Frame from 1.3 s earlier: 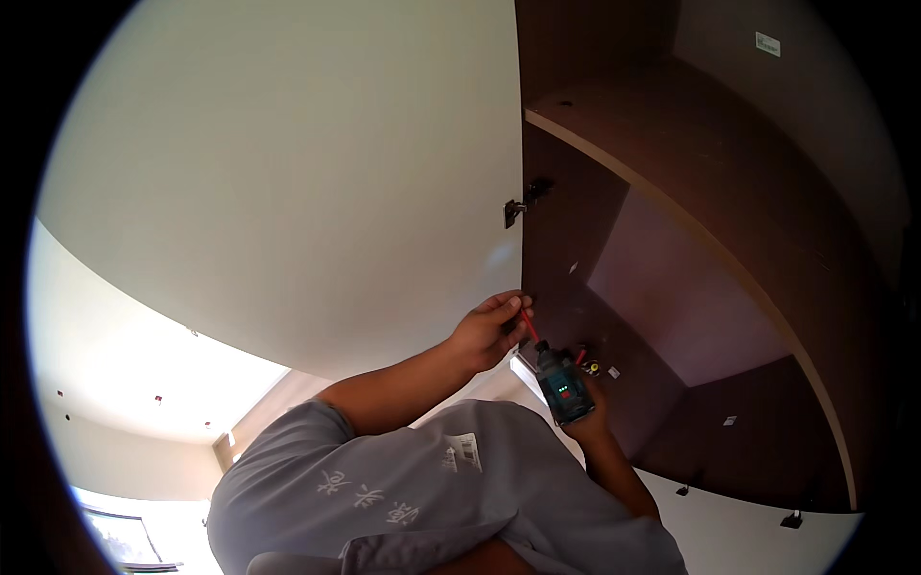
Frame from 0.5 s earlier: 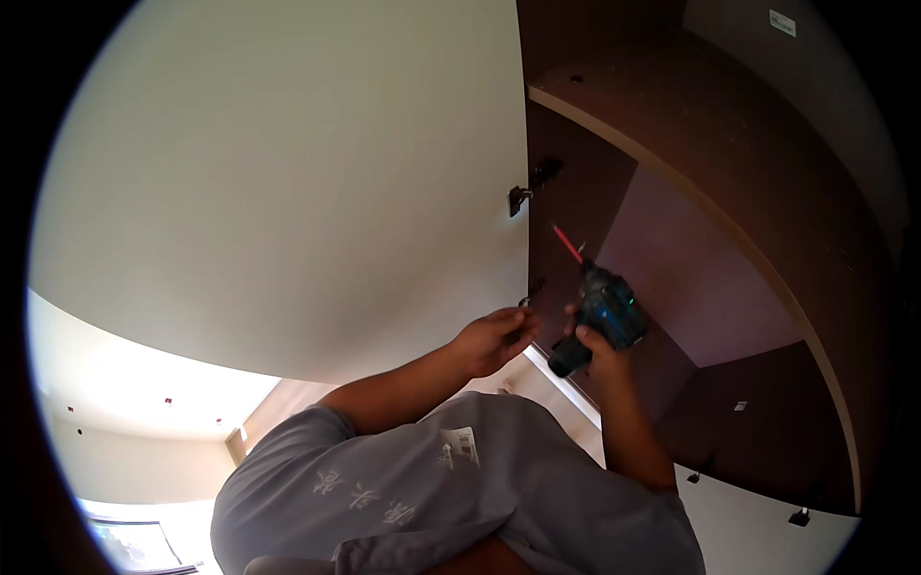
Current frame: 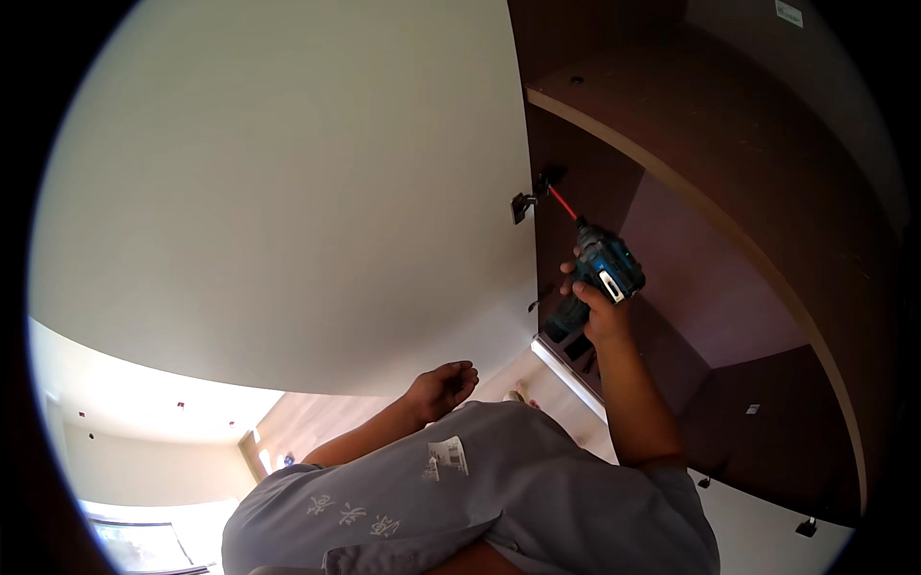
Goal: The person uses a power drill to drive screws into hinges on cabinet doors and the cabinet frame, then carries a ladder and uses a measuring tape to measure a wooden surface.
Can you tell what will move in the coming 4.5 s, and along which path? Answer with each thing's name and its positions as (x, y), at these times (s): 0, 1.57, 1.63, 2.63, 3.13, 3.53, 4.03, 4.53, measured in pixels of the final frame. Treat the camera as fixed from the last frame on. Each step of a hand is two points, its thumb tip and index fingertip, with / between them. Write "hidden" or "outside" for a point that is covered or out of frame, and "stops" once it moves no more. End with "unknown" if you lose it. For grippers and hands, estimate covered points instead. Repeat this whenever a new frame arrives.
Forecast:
teal cordless power drill with red bit: (604, 267) (616, 365) (614, 364) (602, 264) (624, 249) (610, 241) (631, 278) (638, 466)
handful of small dark screws: (455, 384) (533, 314) (532, 313) (459, 376) (473, 375) (505, 374) (529, 358) (598, 395)
left hand: (458, 363)/(468, 366) (544, 287)/(551, 292) (541, 286)/(549, 291) (463, 355)/(474, 358) (480, 356)/(491, 358) (515, 361)/(524, 356) (537, 340)/(544, 337) (613, 380)/(617, 379)
right hand: (576, 287)/(585, 248) (594, 384)/(600, 356) (592, 382)/(598, 354) (574, 281)/(582, 245) (597, 273)/(599, 248) (590, 263)/(590, 244) (600, 304)/(607, 279) (617, 481)/(644, 457)

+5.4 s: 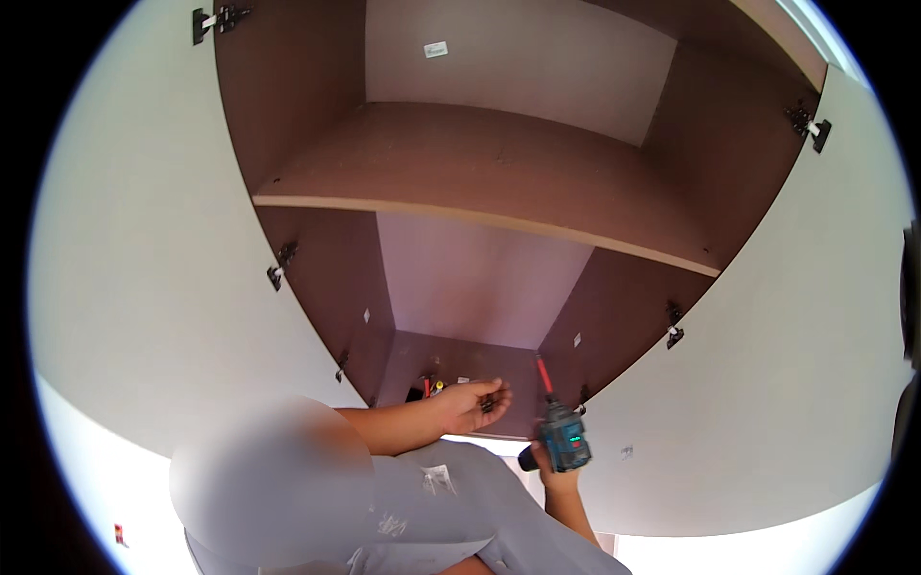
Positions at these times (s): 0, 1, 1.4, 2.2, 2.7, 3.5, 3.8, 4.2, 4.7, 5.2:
teal cordless power drill with red bit: (563, 436) (846, 135) (844, 134) (802, 110) (664, 196) (615, 188) (615, 188) (615, 188) (616, 188) (705, 216)
handful of small dark screws: (488, 402) hidden hidden hidden hidden (335, 175) (449, 306) (494, 263) (397, 424) (401, 431)
left hand: (495, 379)/(499, 382) (385, 189)/(375, 191) (386, 187)/(376, 187) unknown
right hand: (534, 443)/(544, 426) (840, 171)/(846, 167) (840, 167)/(849, 166) (819, 132)/(819, 127) (681, 213)/(679, 176) (505, 165)/(507, 141) (476, 190)/(491, 173) (501, 260)/(490, 225) (643, 203)/(630, 173) (686, 257)/(696, 229)

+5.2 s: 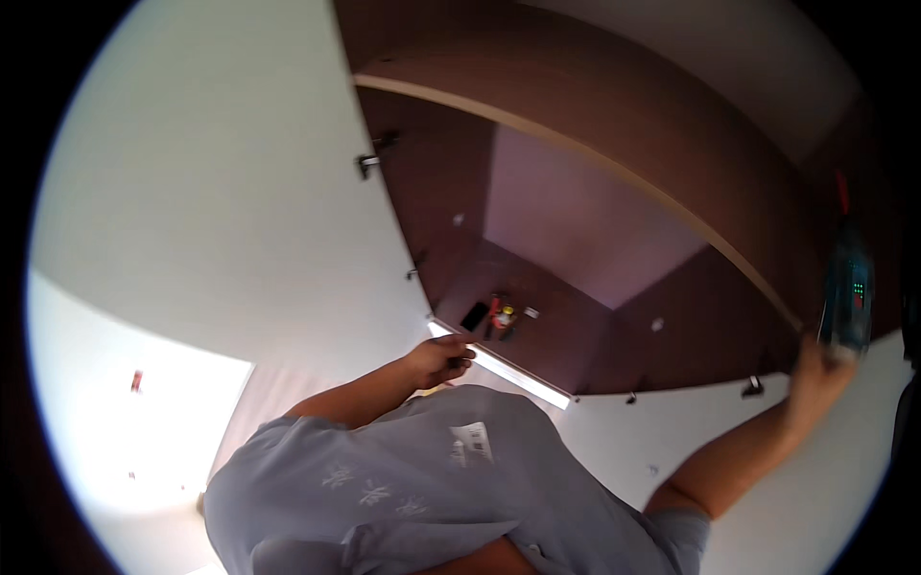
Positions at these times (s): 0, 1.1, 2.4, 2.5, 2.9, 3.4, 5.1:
teal cordless power drill with red bit: (846, 293) (589, 452) (707, 370) (709, 370) (717, 376) (719, 393) (717, 360)
left hand: (465, 344)/(473, 343) (530, 399)/(534, 405) (587, 361)/(585, 377) (584, 366)/(582, 380) (586, 372)/(585, 387) (579, 384)/(576, 399) (707, 353)/(704, 331)
right hand: (810, 323)/(831, 299) (573, 471)/(583, 439) (679, 360)/(714, 358) (680, 359)/(715, 358) (693, 364)/(715, 362) (693, 374)/(717, 373) (687, 349)/(722, 353)

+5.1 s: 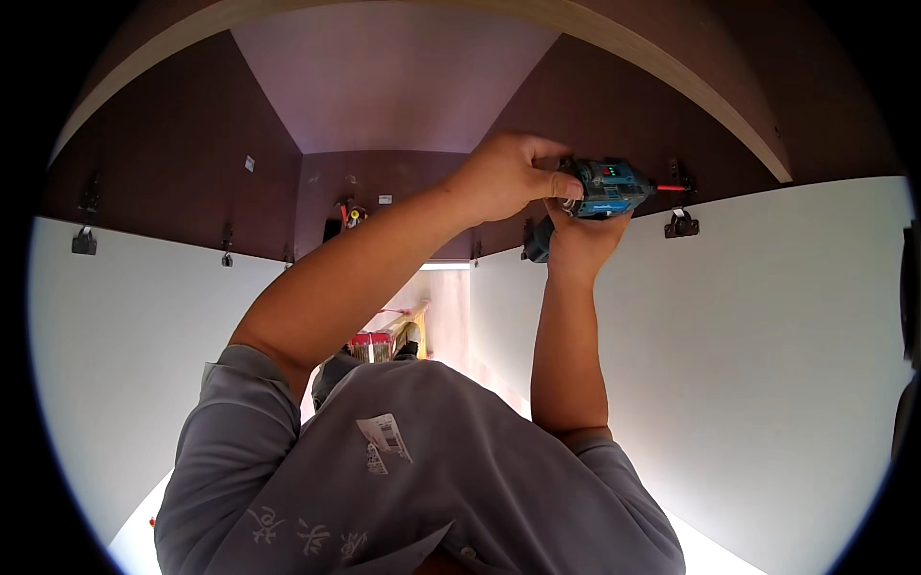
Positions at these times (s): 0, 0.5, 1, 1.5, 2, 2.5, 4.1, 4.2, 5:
teal cordless power drill with red bit: (602, 190) (612, 186) (493, 311) (434, 333) (370, 313) (342, 334) (341, 440) (339, 445) (361, 469)
yellow and red step ladder: (377, 342) (377, 342) (377, 342) (377, 342) hidden hidden (371, 400) (370, 401) (436, 525)
handful of small dark screws: hidden hidden (407, 282) (363, 312) hidden hidden hidden hidden hidden
left hand: (578, 189)/(565, 156) (596, 175)/(580, 172) (419, 256)/(424, 264) (367, 303)/(374, 301) (370, 303)/(379, 303) (321, 322)/(339, 323) (323, 445)/(332, 435) (322, 451)/(330, 441) (338, 472)/(350, 464)
right hand: (548, 187)/(605, 176) (556, 183)/(602, 165) (479, 335)/(503, 288) (435, 356)/(431, 327) (384, 326)/(383, 302) (423, 326)/(430, 317) (383, 345)/(382, 341) (382, 345)/(380, 342) (461, 455)/(459, 449)

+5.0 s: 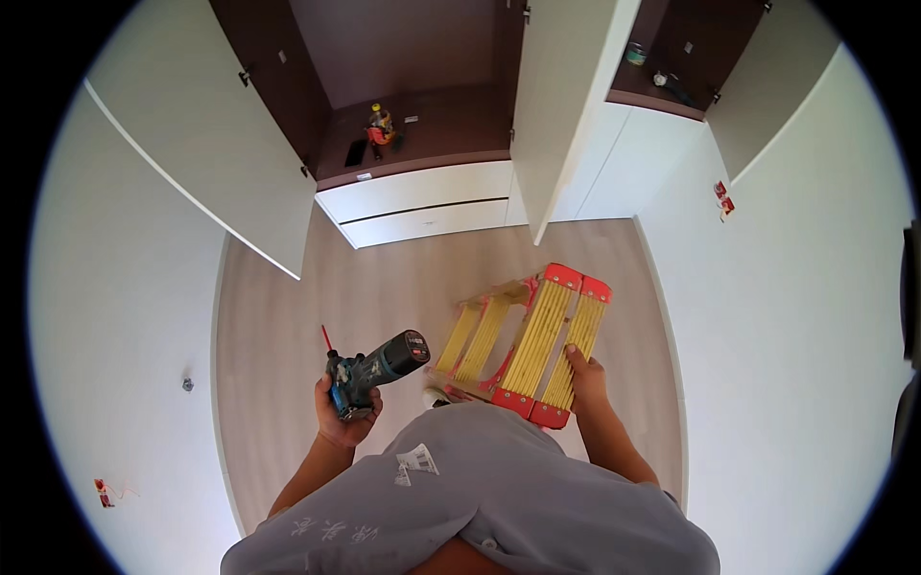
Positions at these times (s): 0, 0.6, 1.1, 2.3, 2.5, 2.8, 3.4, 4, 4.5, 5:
teal cordless power drill with red bit: (364, 375) (350, 370) (349, 366) (322, 261) (319, 226) (326, 161) (312, 121) (278, 71) stops
yellow and red step ladder: (532, 345) (551, 453) (532, 459) hidden hidden hidden hidden hidden hidden hidden
handful of small dark screws: hidden hidden hidden (287, 280) (282, 249) (289, 188) (280, 136) (276, 159) stops
left hand: (313, 372)/(342, 363) (320, 353)/(345, 358) (325, 347)/(345, 353) (281, 262)/(284, 257) (279, 235)/(282, 232) (285, 176)/(288, 174) (275, 128)/(278, 126) (274, 152)/(278, 148) stops
right hand: (561, 348)/(555, 354) (607, 484)/(601, 470) (605, 493)/(625, 497) (326, 281)/(323, 266) (323, 245)/(323, 233) (331, 173)/(327, 164) (315, 127)/(308, 114) (274, 84)/(267, 77) stops

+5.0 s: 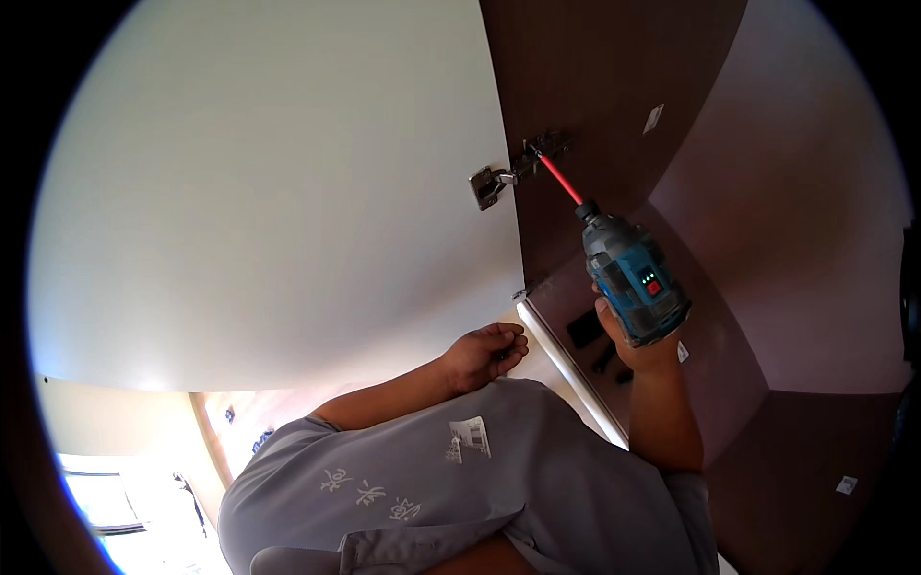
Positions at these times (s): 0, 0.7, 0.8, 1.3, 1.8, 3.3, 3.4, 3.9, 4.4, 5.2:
teal cordless power drill with red bit: (632, 277) (634, 277) (635, 277) (650, 278) (635, 360) (559, 347) (556, 344) (551, 340) (543, 345) (566, 355)
left hand: (509, 331)/(520, 331) (509, 337)/(518, 337) (509, 337)/(519, 336) (520, 332)/(528, 336) (516, 340)/(520, 343) (478, 358)/(485, 355) (468, 357)/(479, 355) (467, 357)/(477, 356) (463, 357)/(474, 356) (492, 365)/(497, 365)
right hand: (596, 304)/(609, 280) (598, 296)/(604, 265) (600, 294)/(605, 262) (608, 312)/(622, 286) (607, 388)/(609, 363) (546, 366)/(551, 339) (543, 361)/(548, 336) (533, 357)/(539, 333) (525, 360)/(530, 341) (551, 377)/(554, 350)

